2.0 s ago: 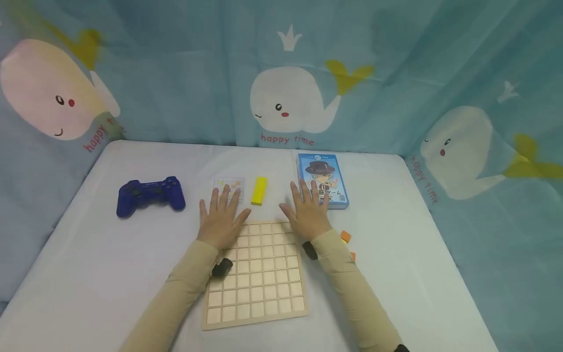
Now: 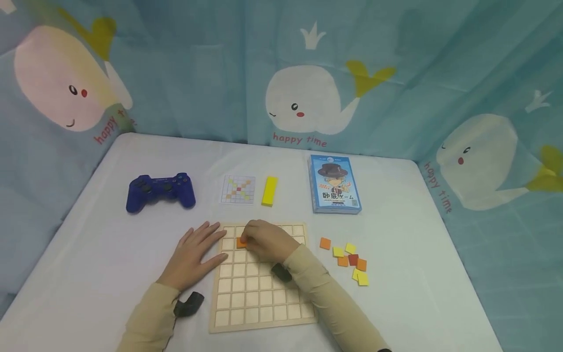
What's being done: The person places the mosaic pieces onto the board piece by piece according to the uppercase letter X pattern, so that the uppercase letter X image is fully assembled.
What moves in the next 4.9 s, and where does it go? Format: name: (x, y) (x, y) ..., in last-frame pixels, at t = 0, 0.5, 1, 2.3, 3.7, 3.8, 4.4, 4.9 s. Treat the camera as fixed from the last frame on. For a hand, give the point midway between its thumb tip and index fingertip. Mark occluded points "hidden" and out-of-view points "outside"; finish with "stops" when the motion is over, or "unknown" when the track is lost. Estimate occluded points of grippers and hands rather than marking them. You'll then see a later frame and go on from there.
yellow square tile: (362, 279) (362, 279) hidden (364, 270) (289, 241) stops
right hand: (236, 246) (234, 247) (292, 235) (360, 271) (283, 244) (282, 245) (311, 239) (361, 267)

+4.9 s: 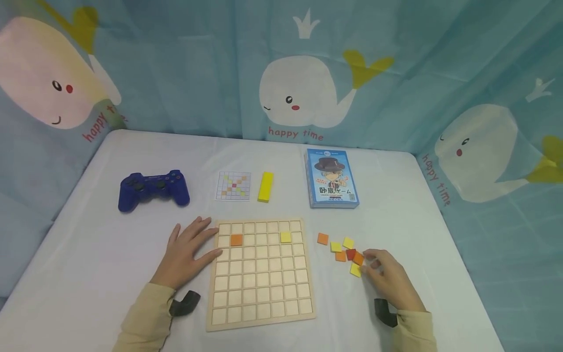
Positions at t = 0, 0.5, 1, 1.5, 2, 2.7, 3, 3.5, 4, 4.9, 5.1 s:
orange square tile: (358, 259) (358, 256) (338, 239) (269, 247) (248, 253) stops
yellow square tile: (355, 270) (355, 270) (355, 270) (355, 270) (355, 270) (355, 270) (355, 270) (355, 269) (355, 267) (341, 259) (312, 249)
right hand: (359, 263) (356, 260) (334, 243) (267, 252) (242, 257) (241, 257) (248, 255) (331, 247) (352, 265) (339, 265) (312, 258)

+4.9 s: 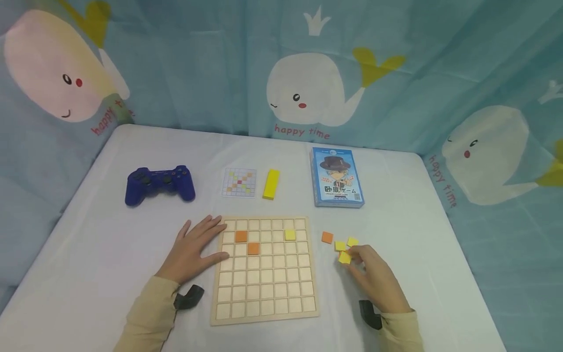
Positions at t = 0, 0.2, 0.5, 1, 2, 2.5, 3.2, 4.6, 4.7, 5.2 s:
yellow square tile: (345, 258) (317, 248) (287, 245) (277, 247) stops
red square tile: (355, 255) (355, 255) (355, 255) (355, 255) (355, 255) (355, 252) (356, 253) (267, 263) stops
right hand: (342, 264) (316, 256) (286, 252) (272, 252) (275, 252) (350, 250) (351, 257) (261, 268) stops

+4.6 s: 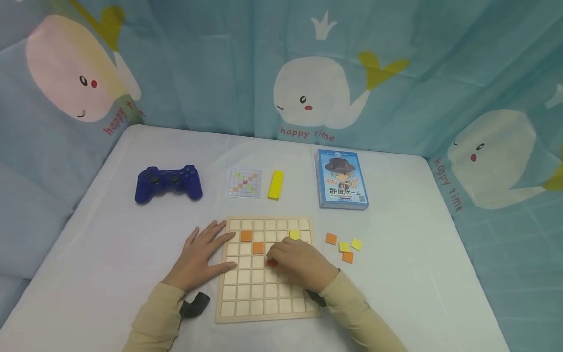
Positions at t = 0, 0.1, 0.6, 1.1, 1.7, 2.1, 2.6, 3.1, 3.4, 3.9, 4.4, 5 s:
orange square tile: (331, 239) (331, 239) (331, 239) (331, 239) (330, 238) (330, 238) (324, 238) (287, 251) (266, 267) (258, 275) stops
right hand: (265, 267) (264, 267) (263, 269) (265, 266) (329, 242) (329, 244) (322, 245) (286, 260) (264, 273) (254, 280) stops

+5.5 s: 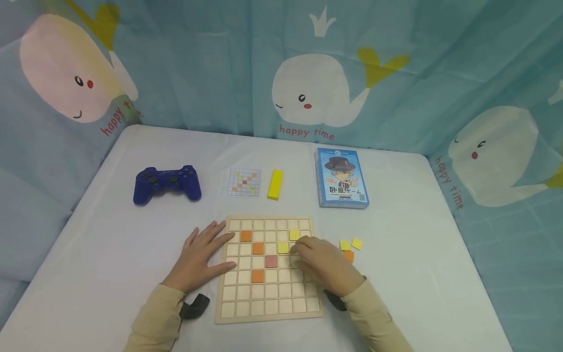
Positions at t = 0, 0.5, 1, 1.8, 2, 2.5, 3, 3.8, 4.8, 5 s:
yellow square tile: (357, 243) (358, 244) (356, 243) (299, 267) (288, 276) stops
right hand: (288, 261) (353, 249) (355, 250) (299, 275) (286, 283) (280, 282) (279, 281) (319, 261) (346, 262) (345, 263)

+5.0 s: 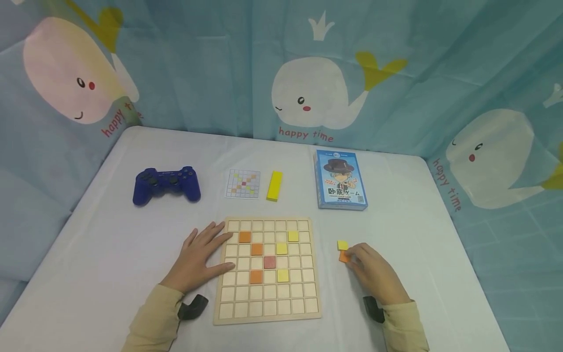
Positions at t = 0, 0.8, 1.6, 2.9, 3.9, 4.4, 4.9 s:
orange square tile: (344, 257) (288, 259) (244, 287) (240, 293) stops
right hand: (343, 264) (287, 267) (240, 293) (234, 297) (321, 250) (345, 250) (343, 249)

